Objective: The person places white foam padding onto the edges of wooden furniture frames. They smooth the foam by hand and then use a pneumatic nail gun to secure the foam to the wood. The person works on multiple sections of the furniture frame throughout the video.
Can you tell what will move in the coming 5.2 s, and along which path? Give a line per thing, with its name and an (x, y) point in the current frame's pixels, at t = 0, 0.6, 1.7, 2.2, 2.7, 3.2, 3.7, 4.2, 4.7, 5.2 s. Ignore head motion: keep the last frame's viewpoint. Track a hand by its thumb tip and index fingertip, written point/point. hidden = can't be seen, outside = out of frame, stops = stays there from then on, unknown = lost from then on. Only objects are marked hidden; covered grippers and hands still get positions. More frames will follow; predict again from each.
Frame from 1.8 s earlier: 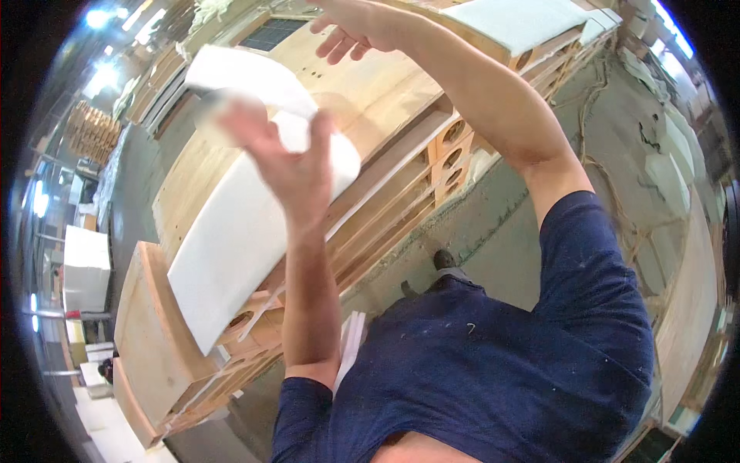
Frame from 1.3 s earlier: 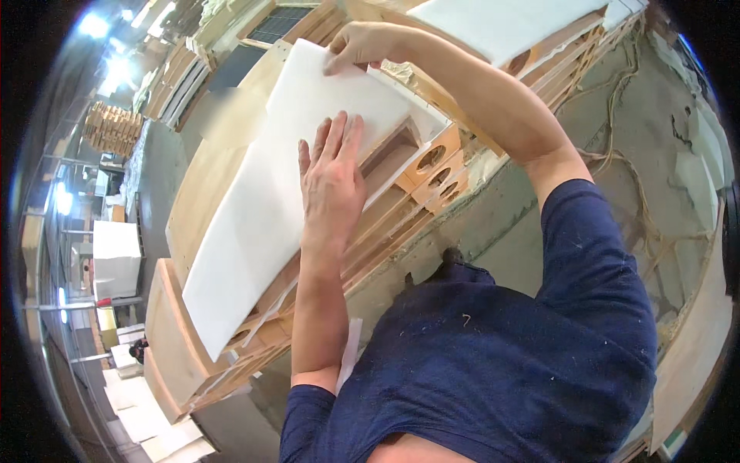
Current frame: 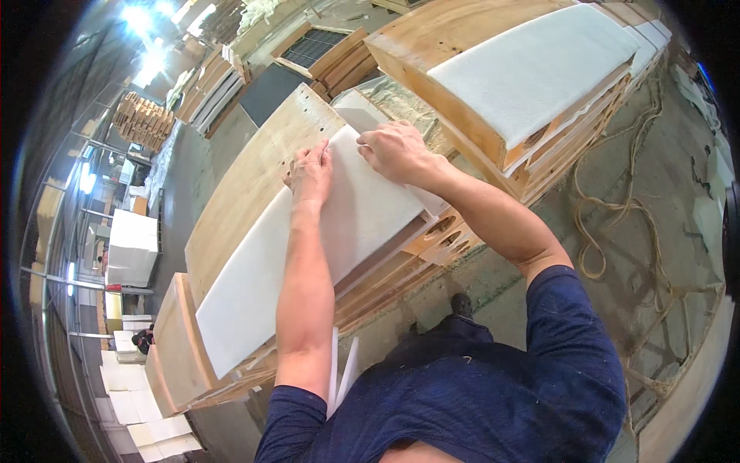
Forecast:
wide white foam sheet: (281, 237) (312, 243) (304, 245) stops
left hand: (328, 153)/(325, 144) (250, 262)/(235, 254) (238, 359)/(218, 335) (269, 336)/(246, 300) (253, 356)/(234, 323) (223, 374)/(214, 355) (196, 440)/(184, 426) outside outside outside
right hand: (365, 154)/(366, 145) (347, 177)/(347, 134) (289, 283)/(297, 242) (421, 184)/(471, 147) (311, 276)/(323, 237) (218, 428)/(204, 413) outside outside outside outside

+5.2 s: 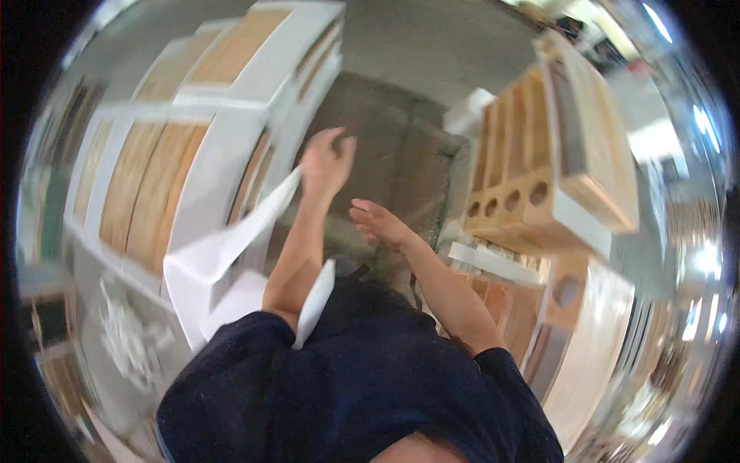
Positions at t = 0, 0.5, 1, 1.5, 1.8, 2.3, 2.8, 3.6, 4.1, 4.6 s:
wide white foam sheet: (214, 255) (198, 226) (207, 97) (522, 37) (624, 192) (622, 318) (623, 314) (615, 322) (590, 357) (573, 360)
wide white foam sheet: (316, 301) (243, 248) (219, 211) (400, 184) (471, 173) (494, 174) (497, 178) (490, 189) (503, 190) (509, 224)
left hand: (347, 140)/(337, 132) (295, 102)/(297, 95) (216, 90)/(225, 90) (480, 40)/(452, 14) (575, 125)/(566, 118) (600, 257)/(590, 252) (592, 267)/(581, 259) (600, 267)/(604, 257) (583, 311)/(595, 304) (567, 339)/(587, 328)
right hand: (352, 221)/(351, 207) (262, 174)/(259, 159) (249, 67)/(261, 66) (633, 59)/(637, 60) (714, 278)/(712, 286) (618, 443)/outside (611, 437)/outside (607, 431)/(605, 457) (592, 433)/(585, 445) (557, 415)/(547, 428)

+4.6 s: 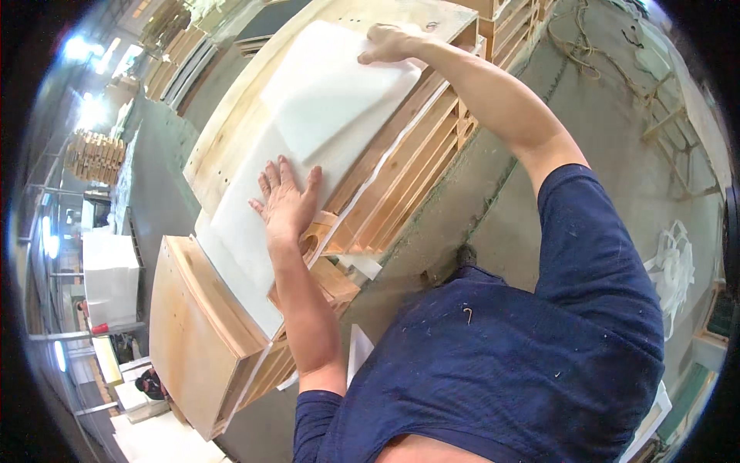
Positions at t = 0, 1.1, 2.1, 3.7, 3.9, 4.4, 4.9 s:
wide white foam sheet: (312, 127) (336, 88) (365, 70) (330, 107) stops
wide white foam sheet: (358, 351) (445, 200) (506, 123) hidden hidden hidden hidden
left hand: (318, 170)/(278, 159) (443, 21)/outside (451, 43)/(451, 25) (429, 73)/(400, 56) (423, 75)/(399, 55) (405, 107)/(375, 85) (337, 189)/(304, 160)
right hand: (362, 61)/(376, 46) outside (427, 3)/(417, 4) (409, 67)/(398, 40) (424, 37)/(424, 10) (452, 23)/(469, 8) (364, 94)/(387, 53)

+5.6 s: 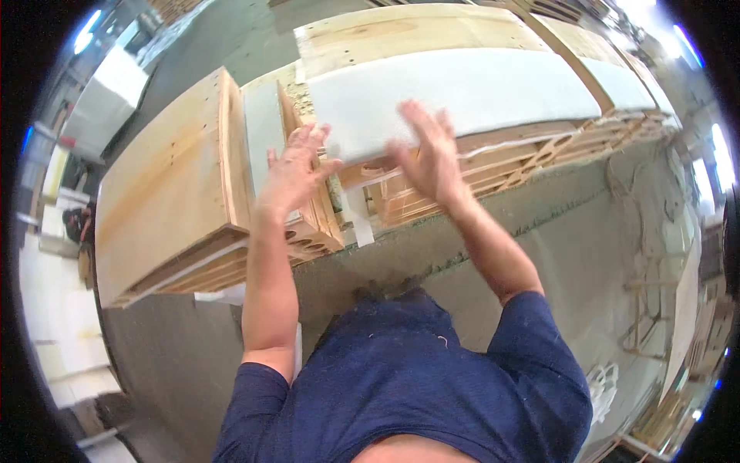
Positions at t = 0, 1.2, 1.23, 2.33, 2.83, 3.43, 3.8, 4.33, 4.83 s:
wide white foam sheet: (298, 347) (242, 451) (236, 450) (79, 296) (105, 255) (109, 257) (108, 250) (121, 246) (137, 238)
left hand: (340, 163)/(323, 125) outside/(149, 454) outside/(155, 454) (86, 333)/(89, 323) (95, 282)/(102, 282) (103, 280)/(109, 280) (105, 275)/(108, 269) (109, 249)/(107, 231) (133, 276)/(128, 243)
right hand: (384, 148)/(400, 110) (192, 412)/(195, 410) (181, 409)/(184, 406) (49, 232)/(54, 191) (83, 197)/(84, 151) (91, 208)/(94, 164) (93, 205)/(99, 172) (94, 194)/(99, 165) (151, 199)/(168, 178)

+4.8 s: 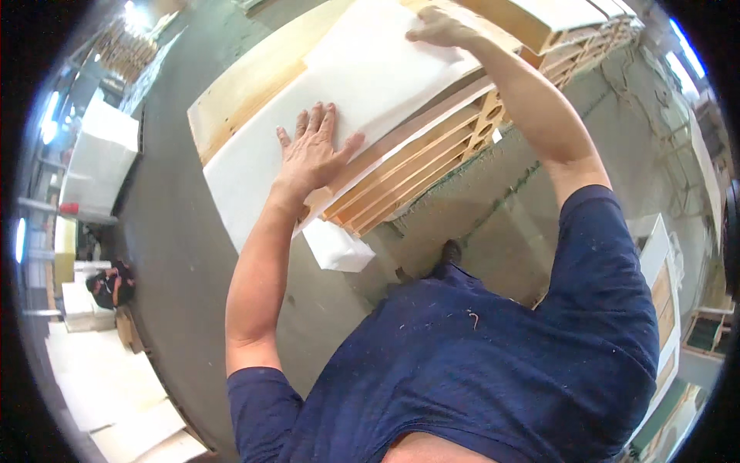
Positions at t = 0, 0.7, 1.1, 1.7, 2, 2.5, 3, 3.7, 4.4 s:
wide white foam sheet: (347, 98) (342, 97) (378, 67) (405, 59) (391, 61) (395, 73) (399, 71) (416, 46) (379, 65)
left hand: (356, 142)/(324, 110) (381, 104)/(337, 80) (501, 42)/outside (488, 60)/(498, 41) (485, 48)/(482, 30) (435, 16)/(422, 11) (434, 8)/(423, 4) (492, 60)/(483, 38) (351, 164)/(332, 123)
right hand: (406, 34)/(417, 23) (411, 20)/(425, 20) outside (468, 9)/(464, 11) (468, 15)/(461, 11) (472, 16)/(462, 16) (469, 15)/(463, 14) (517, 60)/(512, 43) (490, 46)/(490, 28)

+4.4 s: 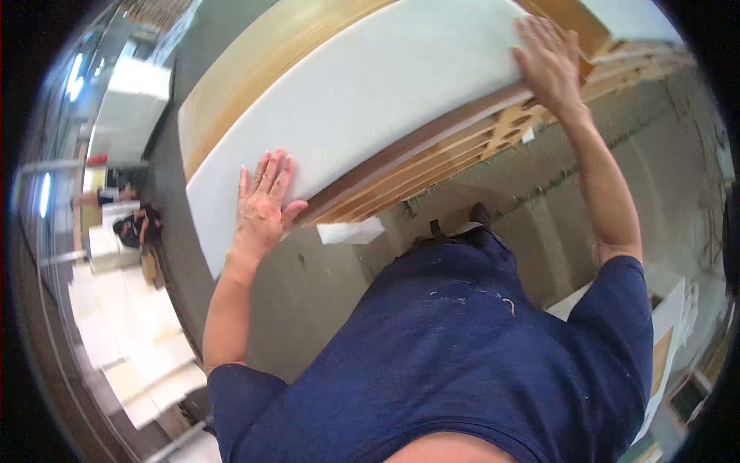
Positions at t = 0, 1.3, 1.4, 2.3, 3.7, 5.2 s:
narrow white foam strip: hidden (508, 100) (502, 92) (542, 171) (271, 316) (278, 170)
left hand: (306, 204)/(290, 157) (471, 71)/(424, 35) (470, 65)/(418, 31) (543, 146)/(529, 111) (250, 336)/(249, 312) (202, 186)/(216, 181)
right hand: (518, 48)/(523, 21) (530, 125)/(534, 130) (523, 118)/(529, 121) (552, 196)/(542, 183) (193, 254)/(192, 209) (193, 110)/(192, 92)

